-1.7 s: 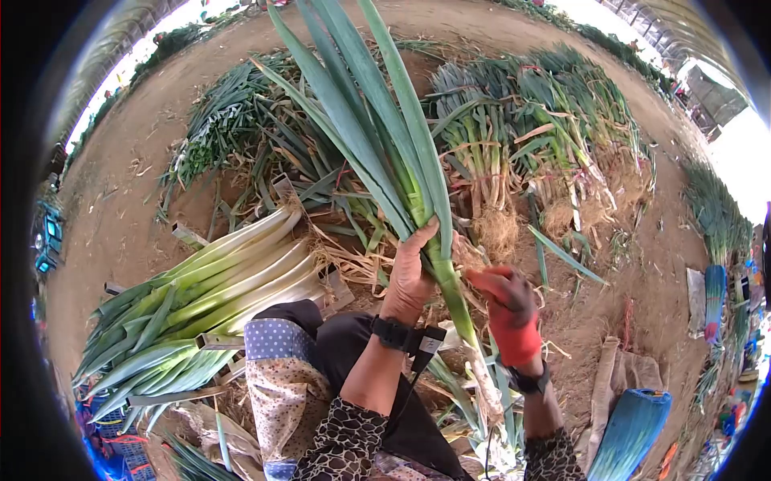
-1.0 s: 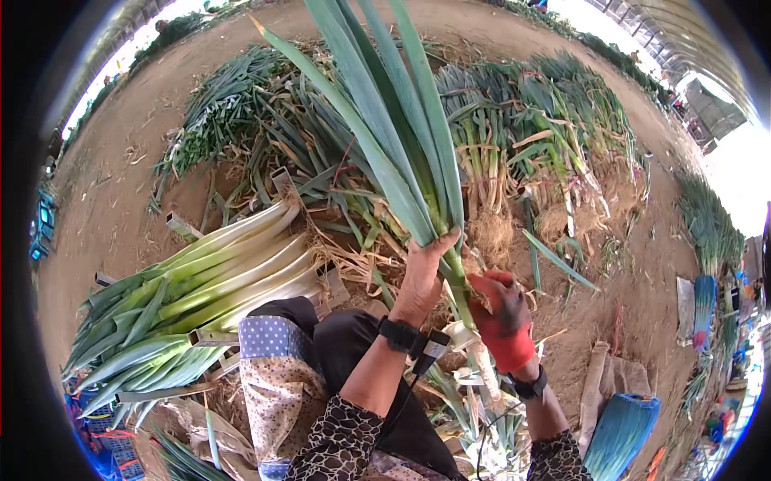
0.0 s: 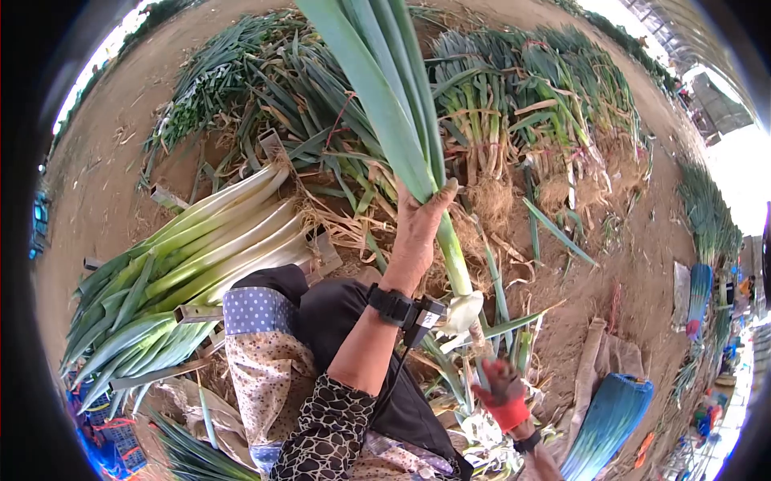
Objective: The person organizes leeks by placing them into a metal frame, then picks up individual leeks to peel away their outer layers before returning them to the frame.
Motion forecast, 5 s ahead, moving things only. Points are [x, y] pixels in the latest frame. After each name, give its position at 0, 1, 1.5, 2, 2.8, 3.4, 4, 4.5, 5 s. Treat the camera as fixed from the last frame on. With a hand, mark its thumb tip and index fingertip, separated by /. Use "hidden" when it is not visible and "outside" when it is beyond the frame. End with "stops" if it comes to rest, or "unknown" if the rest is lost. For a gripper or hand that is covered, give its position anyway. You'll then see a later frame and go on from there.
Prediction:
large leek with green leaves and white stalk: [429, 183] [435, 197] [405, 204] [411, 229] [384, 217] [401, 204] [386, 178] [421, 197] [441, 213]
left hand: [453, 186]/[431, 163] [453, 194]/[454, 190] [385, 178]/[431, 190] [382, 190]/[430, 216] [338, 170]/[401, 192] [390, 173]/[411, 190] [386, 177]/[402, 182] [420, 208]/[432, 205] [450, 224]/[457, 217]
right hand: [472, 388]/[484, 368] [487, 442]/[488, 445] [517, 337]/[526, 318] [440, 274]/[432, 261] [493, 421]/[503, 420] [456, 354]/[475, 325] [522, 433]/[530, 429] [471, 373]/[485, 349] [469, 331]/[495, 300]

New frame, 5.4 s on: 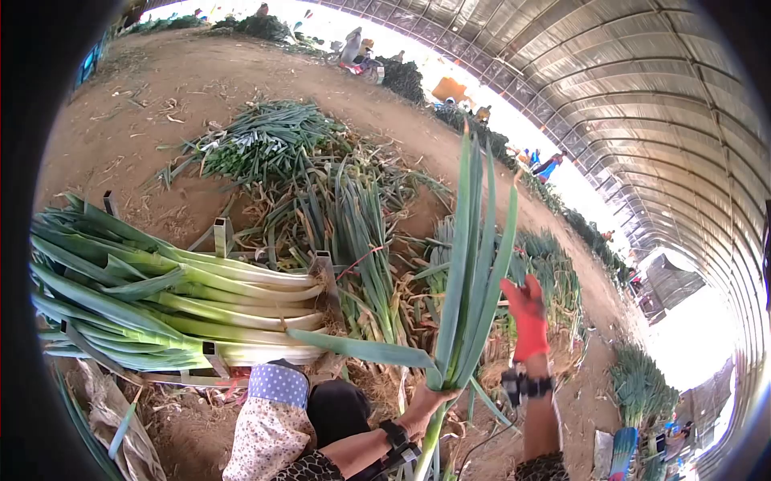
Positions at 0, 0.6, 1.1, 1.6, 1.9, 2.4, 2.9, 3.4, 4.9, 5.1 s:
large leek with green leaves and white stalk: [453, 367] [460, 371] [450, 371] [451, 376] [442, 371] [413, 346] [264, 267] [171, 305] [196, 320] [201, 318]
left hand: [460, 394]/[457, 383] [466, 398]/[465, 384] [460, 390]/[457, 375] [462, 390]/[460, 369] [461, 396]/[460, 366] [428, 355]/[422, 341] [286, 260]/[271, 247] [149, 288]/[146, 276] [200, 338]/[202, 320] [202, 334]/[201, 318]
right hand: [508, 286]/[520, 278] [566, 208]/[561, 214] [427, 331]/[423, 312] [387, 376]/[389, 356] [390, 303]/[392, 299] [576, 300]/[585, 290] [397, 382]/[412, 355] [312, 338]/[305, 315] [313, 331]/[312, 325] [310, 335]/[311, 329]

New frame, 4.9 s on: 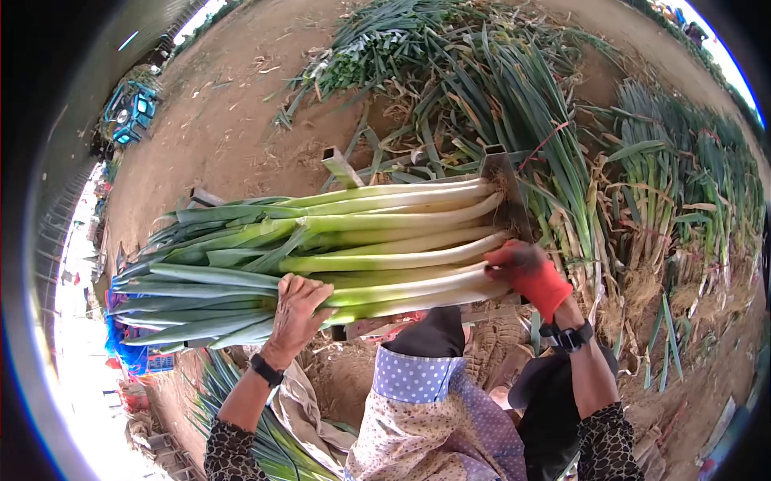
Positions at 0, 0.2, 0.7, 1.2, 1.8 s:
large leek with green leaves and white stalk: [319, 297] [329, 289] [319, 295] [267, 307] [334, 298]
left hand: [334, 311]/[331, 290] [337, 303]/[332, 285] [343, 284]/[333, 289] [281, 277]/[268, 282] [348, 283]/[337, 293]
right hand: [490, 276]/[489, 267] [486, 277]/[488, 270] [484, 288]/[485, 277] [480, 290]/[481, 277] [523, 261]/[519, 249]

